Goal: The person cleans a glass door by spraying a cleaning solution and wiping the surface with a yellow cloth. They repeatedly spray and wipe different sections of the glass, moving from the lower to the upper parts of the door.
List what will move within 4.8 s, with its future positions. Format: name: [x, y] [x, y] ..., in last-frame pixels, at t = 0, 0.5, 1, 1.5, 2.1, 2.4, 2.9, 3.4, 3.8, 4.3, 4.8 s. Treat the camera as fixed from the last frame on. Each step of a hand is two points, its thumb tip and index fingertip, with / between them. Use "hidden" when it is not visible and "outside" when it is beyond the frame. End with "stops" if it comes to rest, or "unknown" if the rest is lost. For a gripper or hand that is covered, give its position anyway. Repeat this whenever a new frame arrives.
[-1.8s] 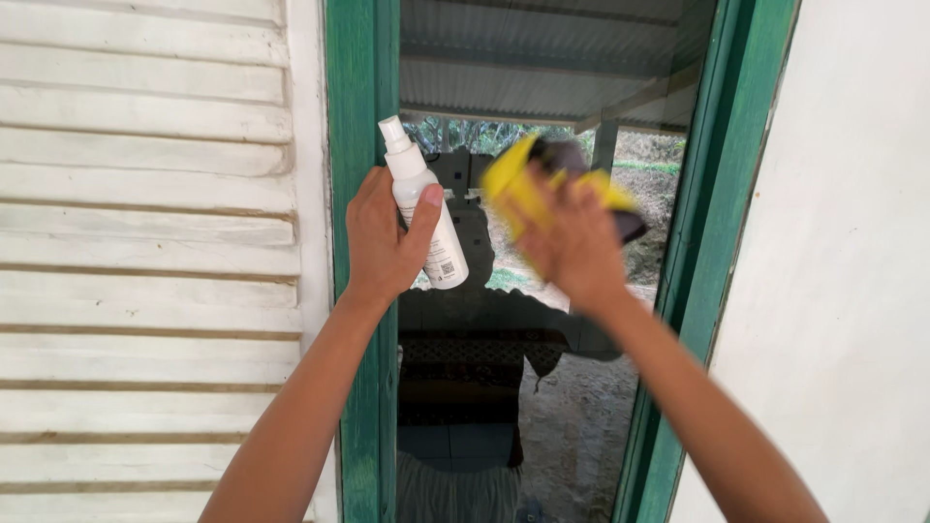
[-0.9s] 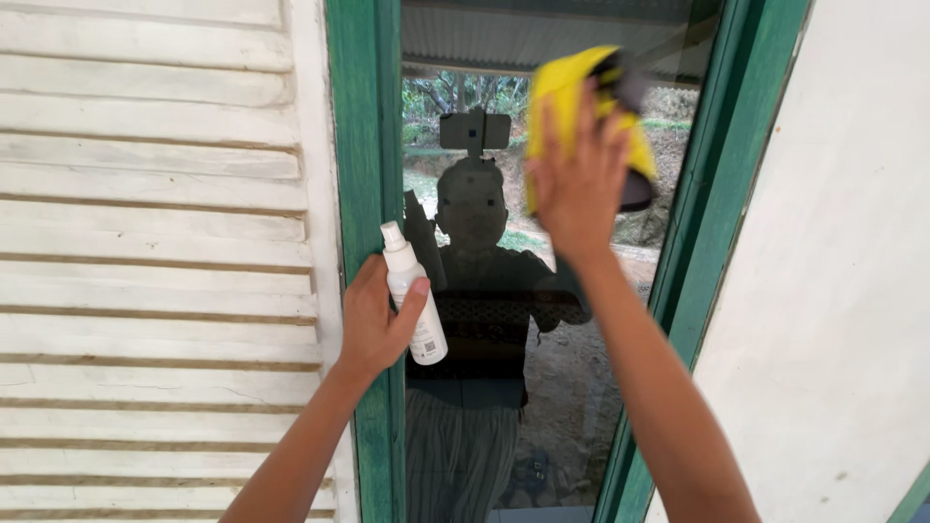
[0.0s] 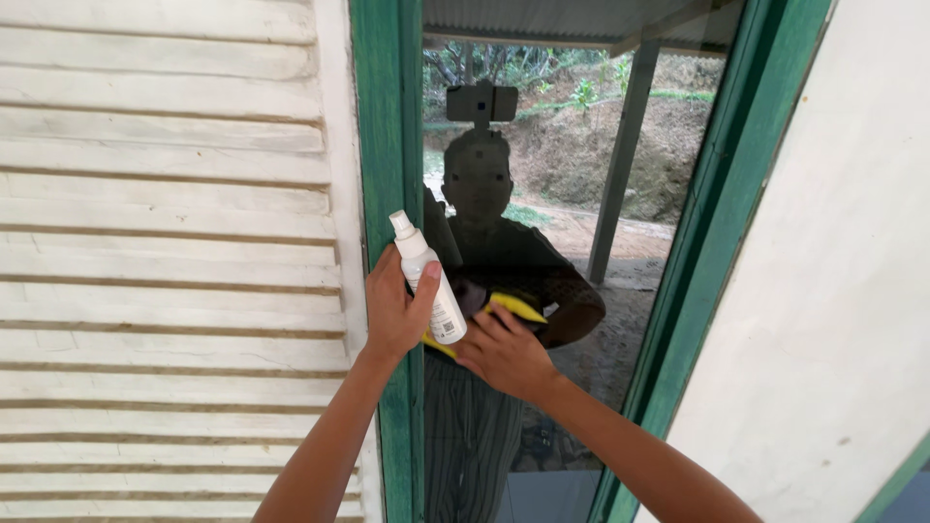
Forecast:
white spray bottle: [427, 279] [476, 315] [419, 315] [436, 362] [446, 396] [447, 393] [429, 391] [400, 409] [399, 420] [442, 478] [470, 509]
yellow and grey cloth: [482, 320] [644, 229] [632, 202] [558, 328] [609, 345] [518, 336] [513, 271] [515, 255] [475, 438] [572, 433] [598, 389]
left hand: [436, 262]/[428, 259] [498, 310]/[476, 298] [438, 305]/[421, 296] [456, 354]/[437, 339] [469, 393]/[445, 381] [467, 388]/[442, 378] [447, 383]/[426, 374] [420, 402]/[398, 394] [420, 417]/[397, 412] [459, 468]/[450, 460] [485, 507]/[474, 499]
right hand: [461, 346]/[443, 317] [596, 248]/[611, 208] [571, 235]/[590, 192] [538, 360]/[518, 331] [568, 360]/[582, 331] [497, 373]/[483, 344] [489, 322]/[473, 286] [473, 301]/[464, 265] [466, 463]/[438, 444] [537, 438]/[557, 415] [555, 404]/[570, 379]

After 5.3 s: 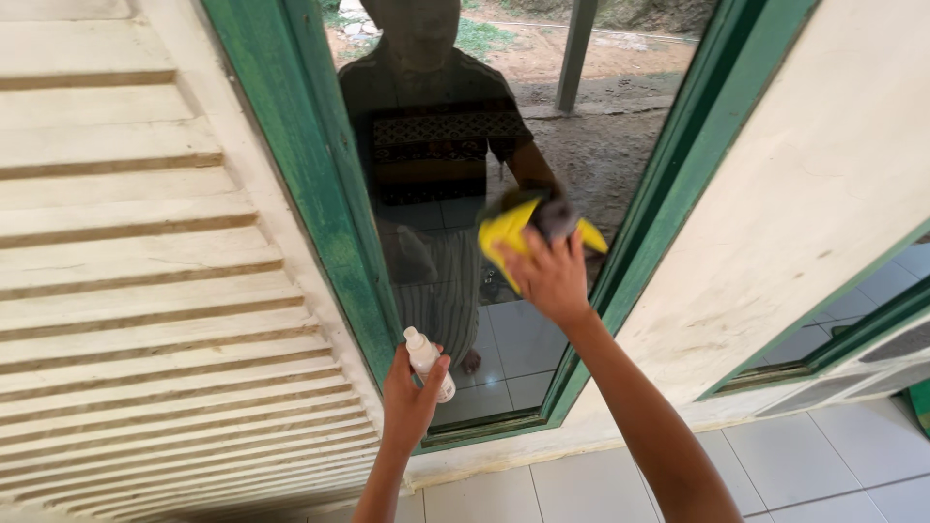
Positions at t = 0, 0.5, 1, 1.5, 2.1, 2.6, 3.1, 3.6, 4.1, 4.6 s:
white spray bottle: [429, 365] [392, 375] [402, 376] [432, 376] [456, 394] [475, 436] [468, 458] [462, 465] [453, 473] [432, 479]
yellow and grey cloth: [538, 237] [452, 309] [473, 342] [544, 332] [545, 339] [554, 321] [526, 404] [528, 390] [493, 424] [452, 410]
left hand: [446, 359]/[434, 350] [409, 366]/[397, 360] [420, 365]/[408, 359] [450, 371]/[438, 363] [473, 389]/[460, 384] [491, 430]/[479, 425] [480, 455]/[473, 450] [473, 460]/[467, 457] [462, 467]/[456, 464] [441, 472]/[435, 469]
right hand: [510, 268]/[496, 248] [450, 333]/[419, 324] [467, 357]/[443, 345] [518, 339]/[537, 320] [523, 345]/[544, 326] [530, 328]/[545, 310] [513, 405]/[536, 400] [506, 404]/[514, 387] [490, 449]/[484, 436] [448, 421]/[436, 416]

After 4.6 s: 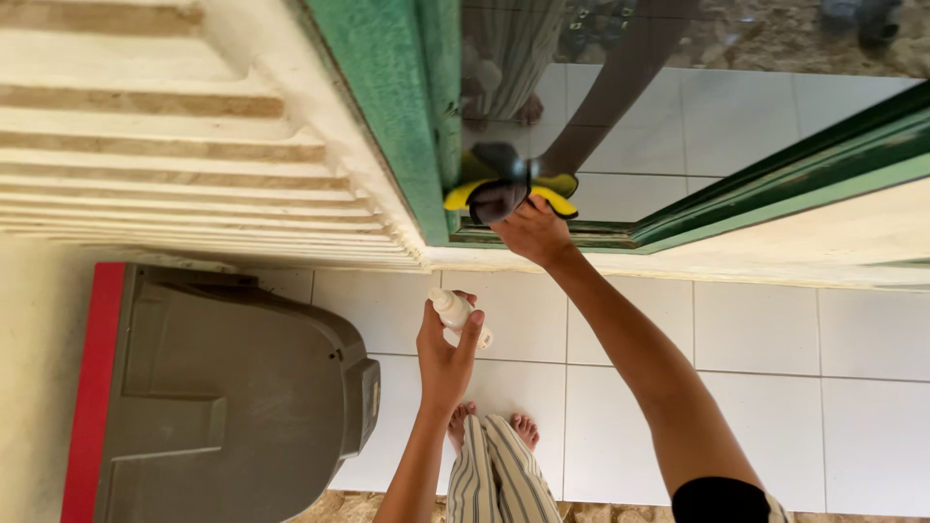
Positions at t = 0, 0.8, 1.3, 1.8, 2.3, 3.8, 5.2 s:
white spray bottle: [459, 317] [495, 331] [520, 328] [465, 151] hidden hidden hidden
yellow and grey cloth: [507, 202] [820, 132] [548, 140] outside outside outside hidden
left hand: [478, 310]/[468, 301] [527, 327]/[508, 301] [563, 312]/[534, 282] [565, 116]/[500, 64] unknown
right hand: [497, 218]/[479, 206] [724, 152]/[766, 117] [548, 193]/[519, 149] [682, 64]/outside outside outside unknown

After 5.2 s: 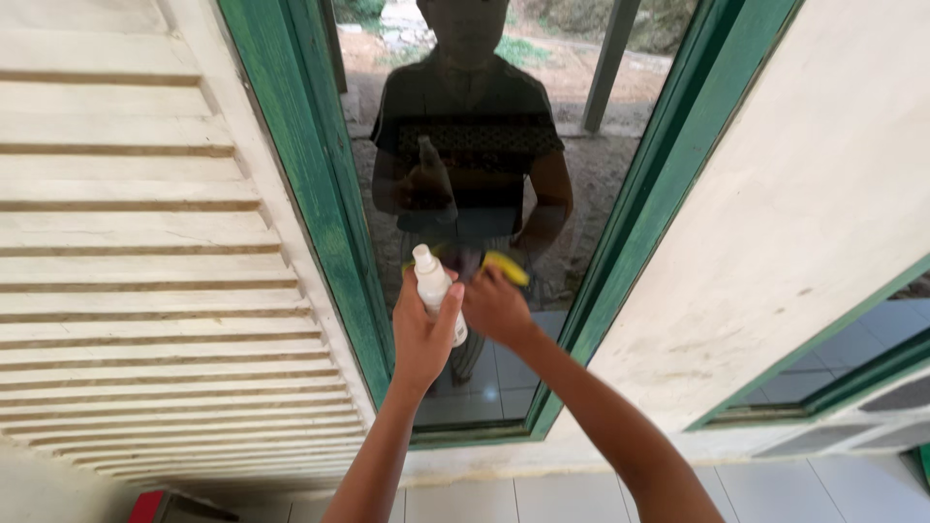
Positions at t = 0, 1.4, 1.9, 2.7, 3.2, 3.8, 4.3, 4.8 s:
white spray bottle: [439, 295] outside outside hidden hidden outside outside outside
yellow and grey cloth: [480, 269] outside outside hidden hidden hidden hidden outside
left hand: [458, 290]/[446, 280] outside outside unknown
right hand: [464, 298]/[453, 285] [366, 57]/outside outside unknown

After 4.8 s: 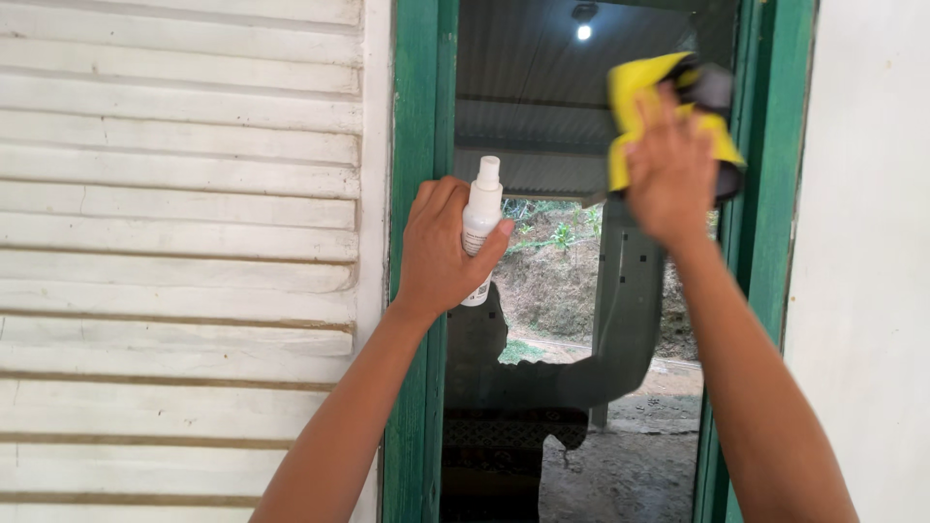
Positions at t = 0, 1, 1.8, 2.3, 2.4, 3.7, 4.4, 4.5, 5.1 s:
white spray bottle: [480, 230] [491, 350] [495, 509] outside outside outside outside outside outside
yellow and grey cloth: [674, 126] [675, 239] [649, 341] [638, 398] [598, 397] [673, 494] [549, 445] outside outside
left hand: [511, 222]/[479, 206] [519, 348]/[494, 322] [521, 500]/[497, 465] outside/[489, 510] outside/[489, 515] outside outside outside outside
right hand: [623, 153]/[633, 111] [617, 260]/[639, 209] [604, 371]/[607, 326] [583, 420]/[612, 377] [547, 431]/[566, 385] [624, 497]/[650, 457] [507, 499]/[504, 453] outside outside

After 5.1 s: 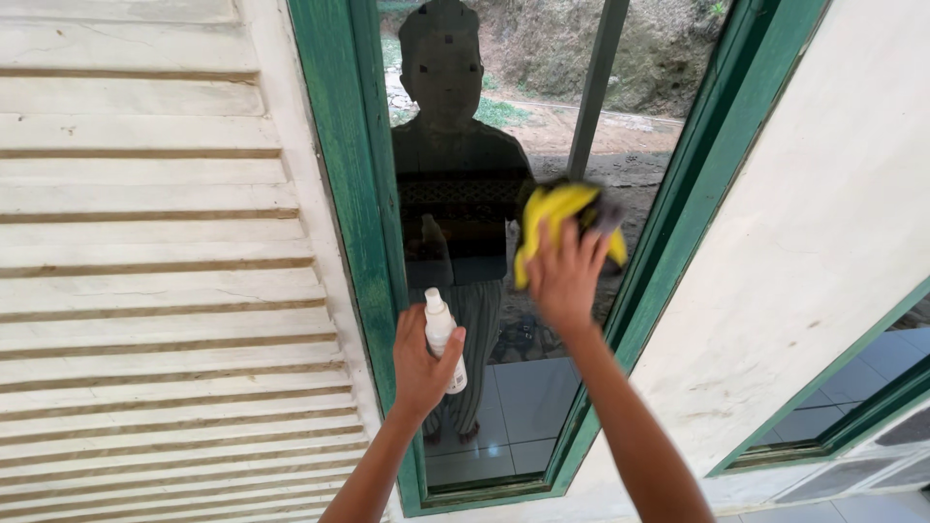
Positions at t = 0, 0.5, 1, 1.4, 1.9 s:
white spray bottle: [445, 340] [470, 363] [462, 420] [470, 410] [429, 412]
yellow and grey cloth: [568, 231] [597, 246] [551, 383] [508, 342] [490, 296]
left hand: [461, 330]/[445, 322] [485, 354]/[469, 343] [476, 408]/[465, 403] [483, 403]/[474, 394] [439, 402]/[429, 391]
right hand: [525, 264]/[538, 229] [555, 274]/[570, 245] [527, 392]/[540, 375] [496, 366]/[489, 345] [459, 319]/[456, 295]

